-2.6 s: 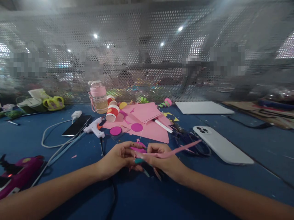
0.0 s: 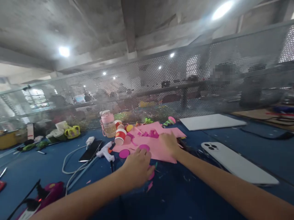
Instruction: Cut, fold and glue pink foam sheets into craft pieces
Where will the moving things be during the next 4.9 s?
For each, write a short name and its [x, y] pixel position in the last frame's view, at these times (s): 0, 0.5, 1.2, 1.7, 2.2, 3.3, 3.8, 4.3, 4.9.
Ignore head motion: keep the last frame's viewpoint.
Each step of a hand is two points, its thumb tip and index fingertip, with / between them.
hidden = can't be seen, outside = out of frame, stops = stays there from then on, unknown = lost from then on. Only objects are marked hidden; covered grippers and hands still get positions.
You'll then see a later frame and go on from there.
large pink foam sheet: [146, 132] [148, 130] [148, 131] [148, 129] [146, 119] hidden hidden [167, 173] [168, 186]
magenta foam circle: [151, 175] [151, 175] [151, 175] [151, 175] [151, 175] hidden [154, 162] hidden hidden
left hand: [155, 168]/[153, 165] [142, 128]/[140, 127] [139, 128]/[135, 127] [138, 128]/[136, 126] [135, 115]/[135, 113] unknown
right hand: [155, 140]/[156, 136] [155, 139]/[155, 136] [143, 151]/[135, 142] [141, 149]/[136, 143] [141, 155]/[135, 147] [123, 178]/[123, 157] [142, 146]/[146, 133] [145, 127]/[144, 139] [147, 154]/[150, 152]

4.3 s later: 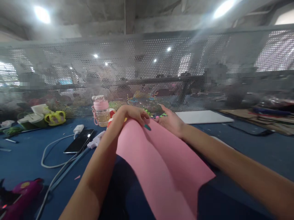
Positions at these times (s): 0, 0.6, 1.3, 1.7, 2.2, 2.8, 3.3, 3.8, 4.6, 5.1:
large pink foam sheet: [163, 165] [172, 183] [166, 193] [162, 193] [156, 181] [156, 179] [156, 180] [156, 181] [162, 178] [168, 144]
left hand: [143, 127]/[151, 123] [136, 140]/[143, 132] [146, 138]/[147, 141] [151, 144]/[154, 142] [140, 132]/[145, 135] [133, 125]/[144, 133] [140, 134]/[143, 132] [148, 141]/[147, 135] [149, 141]/[148, 134] [135, 124]/[143, 129]
right hand: [149, 116]/[146, 130] [152, 148]/[153, 145] [169, 169]/[162, 148] [160, 212]/[148, 173] [158, 205]/[148, 168] [158, 203]/[148, 168] [159, 205]/[148, 169] [158, 204]/[148, 168] [164, 157]/[169, 136] unknown

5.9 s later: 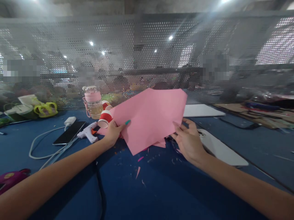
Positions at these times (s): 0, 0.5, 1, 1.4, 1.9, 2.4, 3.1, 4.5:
large pink foam sheet: [149, 119] [145, 121] [173, 143] [151, 162] [146, 162] stops
left hand: [130, 123]/[127, 119] [128, 122]/[119, 110] [133, 127]/[128, 131] [135, 141]/[134, 141] [135, 143]/[136, 141] [135, 141]/[133, 141] [135, 141]/[132, 142] [137, 140]/[132, 141]
right hand: [173, 123]/[180, 121] [174, 124]/[175, 122] [184, 108]/[177, 119] [151, 112]/[150, 110] [139, 111]/[140, 111] [142, 112]/[142, 111] [142, 111]/[142, 108] [141, 111]/[141, 108]

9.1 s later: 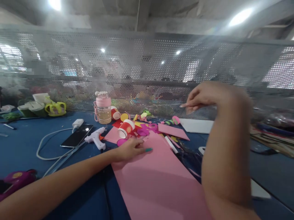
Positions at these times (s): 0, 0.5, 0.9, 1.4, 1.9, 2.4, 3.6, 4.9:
large pink foam sheet: [160, 177] [160, 177] [162, 194] [153, 216] outside outside stops
thin wooden stick: [183, 106] [152, 99] [152, 142] [166, 157] [174, 153] [185, 147] [167, 155] [151, 145]
left hand: [152, 150]/[139, 150] [150, 151]/[143, 147] [148, 155]/[147, 147] [152, 169]/[140, 158] [151, 170]/[144, 161] [142, 176]/[142, 166] [149, 150]/[145, 153] [147, 146]/[143, 147]
right hand: [179, 108]/[186, 110] [155, 103]/[159, 107] [159, 145]/[157, 150] [178, 162]/[172, 164] [183, 152]/[180, 156] [198, 152]/[190, 153] [188, 160]/[184, 163] [192, 154]/[200, 154]

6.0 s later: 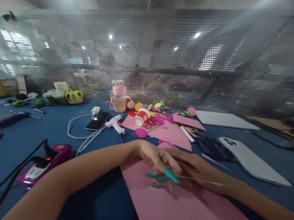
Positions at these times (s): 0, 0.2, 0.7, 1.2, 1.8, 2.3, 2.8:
thin wooden stick: [195, 179] [189, 183] [175, 183] [171, 218] hidden hidden hidden
white hot glue gun: [115, 123] [115, 123] [110, 123] [128, 100] [201, 77] [217, 130] [220, 142]
left hand: [166, 172]/[166, 176] [158, 173]/[158, 176] [149, 175]/[150, 184] [153, 195]/[149, 204] outside [169, 114]/[167, 117] [166, 133]/[161, 135]
right hand: [173, 163]/[160, 151] [155, 132]/[150, 129] [112, 134]/[113, 124] [121, 100]/[119, 106] [209, 73]/[198, 75] [215, 122]/[215, 136] [221, 137]/[215, 150]

